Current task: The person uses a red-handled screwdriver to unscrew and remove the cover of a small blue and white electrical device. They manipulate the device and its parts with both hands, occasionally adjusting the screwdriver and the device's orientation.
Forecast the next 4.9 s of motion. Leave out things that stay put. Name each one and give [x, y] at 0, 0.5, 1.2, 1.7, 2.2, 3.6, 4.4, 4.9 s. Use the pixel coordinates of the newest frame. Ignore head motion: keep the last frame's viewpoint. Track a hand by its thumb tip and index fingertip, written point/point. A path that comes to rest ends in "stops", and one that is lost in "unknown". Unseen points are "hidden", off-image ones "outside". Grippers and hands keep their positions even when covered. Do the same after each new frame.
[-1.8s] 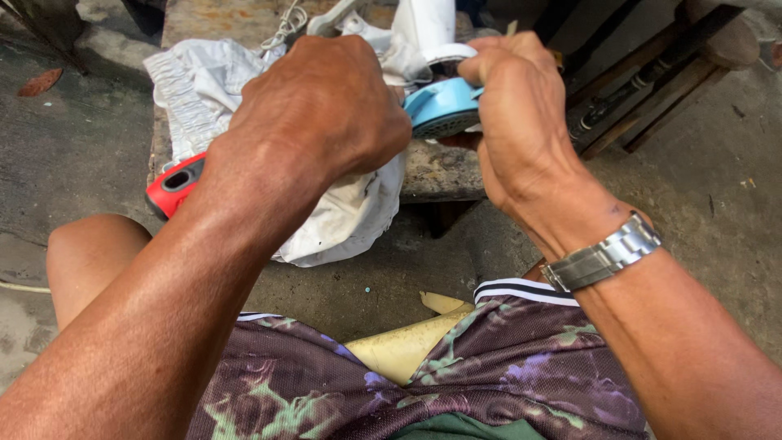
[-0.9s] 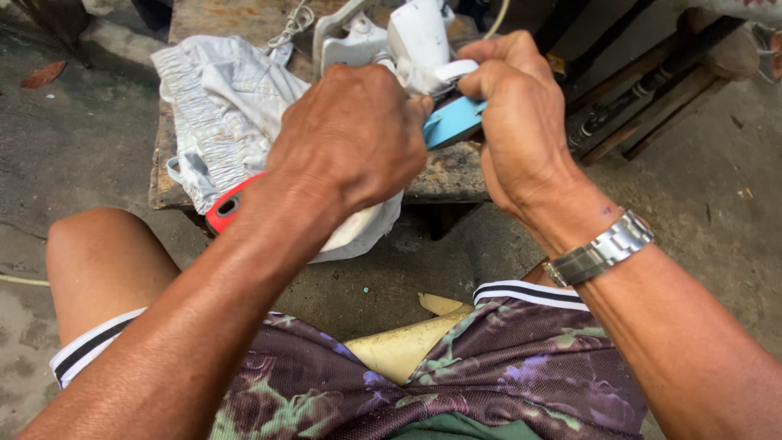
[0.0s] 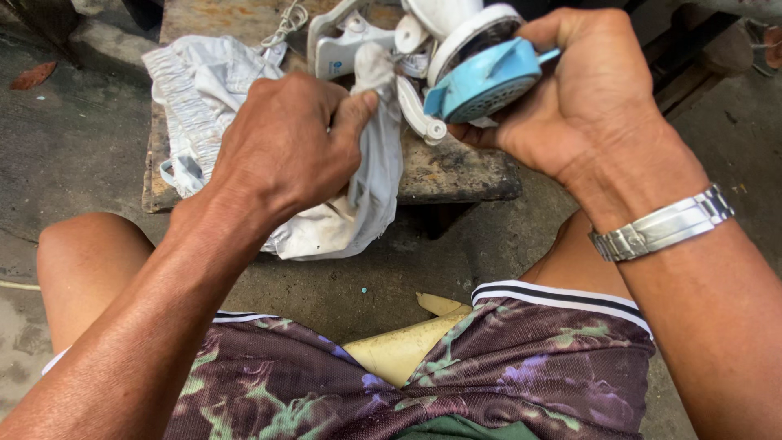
blue and white fan motor unit: [474, 55] [501, 53] [476, 69] [463, 90] [451, 108] [488, 102] [482, 98] [489, 95]
red-handled screwdriver: hidden hidden [172, 133] [166, 173] [162, 212] hidden [141, 228] hidden
white cloth rag with elastic waistband: [226, 110] [221, 105] [348, 215] [220, 103] [221, 108] [224, 112] [204, 96] [216, 115]
left hand: [367, 104]/[344, 163] [400, 96]/[356, 163] [427, 86]/[374, 93] [427, 111]/[385, 158] [382, 149]/[348, 178] [412, 126]/[395, 162] [409, 123]/[357, 183] [439, 111]/[389, 175]
right hand: [511, 32]/[474, 16] [542, 29]/[506, 6] [505, 29]/[506, 30] [481, 59]/[469, 57] [478, 83]/[461, 71] [531, 75]/[483, 70] [523, 66]/[475, 51] [527, 64]/[475, 69]

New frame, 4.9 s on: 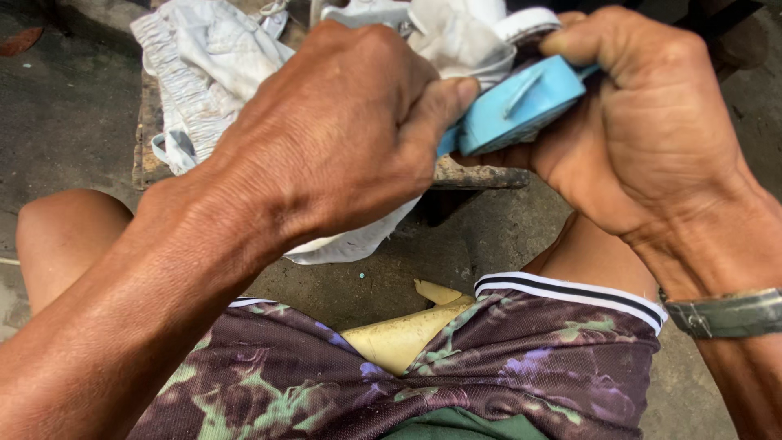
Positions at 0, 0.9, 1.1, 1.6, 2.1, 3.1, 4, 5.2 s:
blue and white fan motor unit: [513, 76] [499, 94] [520, 90] [524, 75] [509, 89] [506, 49] [495, 52] [516, 22]
red-handled screwdriver: hidden hidden hidden hidden hidden [441, 37] [386, 14] hidden
white cloth rag with elastic waistband: [214, 86] [225, 93] [228, 92] [219, 86] [221, 85] [221, 95] [209, 113] [209, 113]
left hand: [457, 92]/[400, 160] [455, 84]/[419, 148] [461, 96]/[429, 164] [420, 57]/[373, 157] [436, 42]/[393, 146] [460, 54]/[419, 99] [442, 5]/[436, 27] outside/[421, 22]
right hand: [559, 42]/[499, 46] [539, 53]/[504, 52] [555, 38]/[491, 48] [595, 34]/[494, 32] [565, 36]/[496, 35] [524, 71]/outside [535, 17]/outside [516, 114]/[581, 14]

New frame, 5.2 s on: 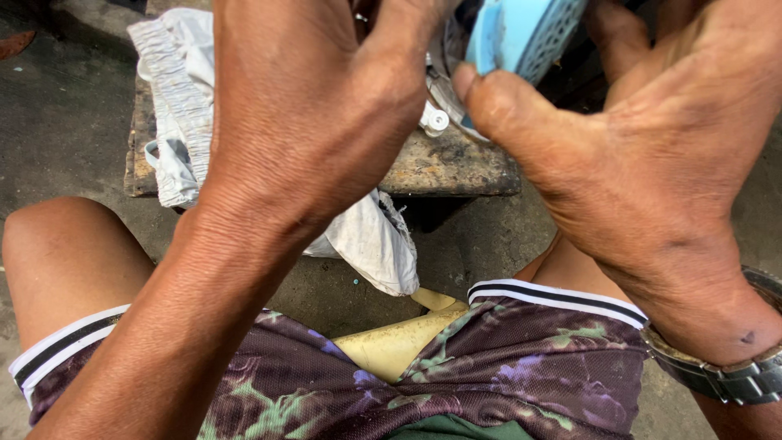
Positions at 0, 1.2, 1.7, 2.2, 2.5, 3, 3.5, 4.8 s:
blue and white fan motor unit: [507, 31] [513, 38] [519, 40] [482, 68] [469, 60] [436, 82] [439, 86] [466, 60]
red-handled screwdriver: hidden [380, 20] [386, 15] [345, 116] [326, 165] [300, 231] [297, 231] [332, 196]
left hand: outside/[414, 29] outside/[424, 40] outside/[437, 31] unknown
right hand: [508, 120]/[571, 22] [491, 124]/[518, 105] [494, 109]/[542, 74] [508, 16]/[496, 16] [527, 9]/[515, 8] [521, 63]/[441, 66] [533, 41]/[457, 43] outside/[491, 9]

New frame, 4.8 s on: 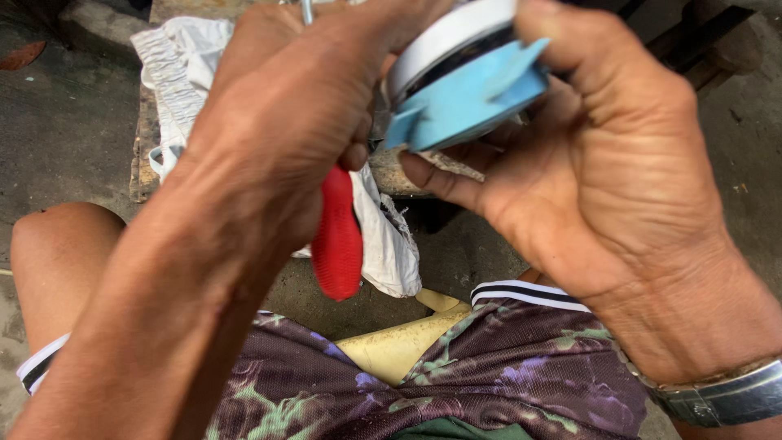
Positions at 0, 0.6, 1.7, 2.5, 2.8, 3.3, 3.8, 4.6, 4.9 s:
blue and white fan motor unit: [462, 68] [477, 58] [518, 36] [492, 45] [493, 43] [505, 37] [468, 45] [546, 64] [549, 79]
red-handled screwdriver: [335, 202] [336, 205] [359, 190] [362, 177] [370, 153] [383, 158] [374, 170] [358, 230] [360, 232]
left hand: [422, 2]/[392, 83] [422, 12]/[374, 113] [434, 12]/[417, 111] [418, 16]/[409, 78] outside/[396, 14] outside/[390, 21] outside/[381, 33] [547, 34]/[526, 17] [545, 84]/[528, 9]
right hand: [541, 10]/[484, 19] outside [484, 74]/[535, 6] outside outside/[498, 9] outside/[456, 33] outside/[541, 6] outside outside/[474, 25]

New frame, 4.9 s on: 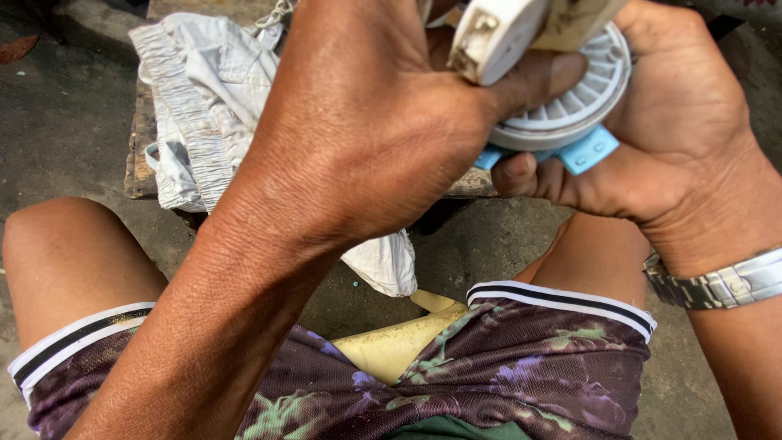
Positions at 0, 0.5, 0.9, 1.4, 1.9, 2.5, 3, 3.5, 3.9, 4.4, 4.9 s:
blue and white fan motor unit: [556, 81] [566, 64] [584, 53] [465, 49] [500, 46] [488, 40] [470, 30] [485, 31] [494, 18] [473, 19] [490, 17]
red-handled screwdriver: [364, 230] [368, 235] [371, 238] [366, 186] [353, 196] [361, 181] [336, 148] [321, 144] [330, 136] [321, 138] [326, 127]
left hand: [553, 85]/[537, 9] [538, 67]/[522, 22] [516, 56]/[507, 8] outside/[412, 56] [463, 42]/[396, 39] [458, 10]/[415, 87] outside/[402, 46] outside/[400, 46] outside/[407, 25] outside/[398, 34] outside/[402, 21]
right hand: outside/[480, 25] [633, 26]/[600, 31] outside [529, 59]/outside outside outside [575, 0]/outside outside/[486, 11] [518, 34]/[471, 96] [529, 39]/outside outside

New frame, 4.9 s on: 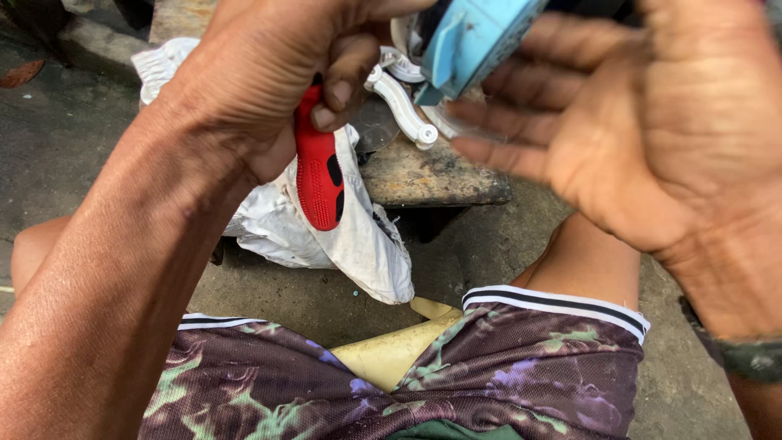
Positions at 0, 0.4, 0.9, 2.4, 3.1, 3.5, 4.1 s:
blue and white fan motor unit: [464, 37] [455, 47] [466, 55] [469, 82] [500, 69] [501, 67] [491, 68]
red-handled screwdriver: [315, 144] [325, 162] [332, 162] [300, 163] [308, 200] [437, 30] [406, 19]
left hand: outside/[382, 43] [425, 24]/[400, 71] [420, 10]/[401, 81] [459, 12]/[420, 88] [490, 58]/[448, 54] [455, 29]/[440, 31] [437, 86]/[406, 75]
right hand: outside/[531, 9] [496, 56]/[497, 10] [470, 133]/[541, 42] [554, 38]/[500, 48] [584, 33]/[507, 70] [577, 20]/[504, 35] [550, 34]/[518, 24]

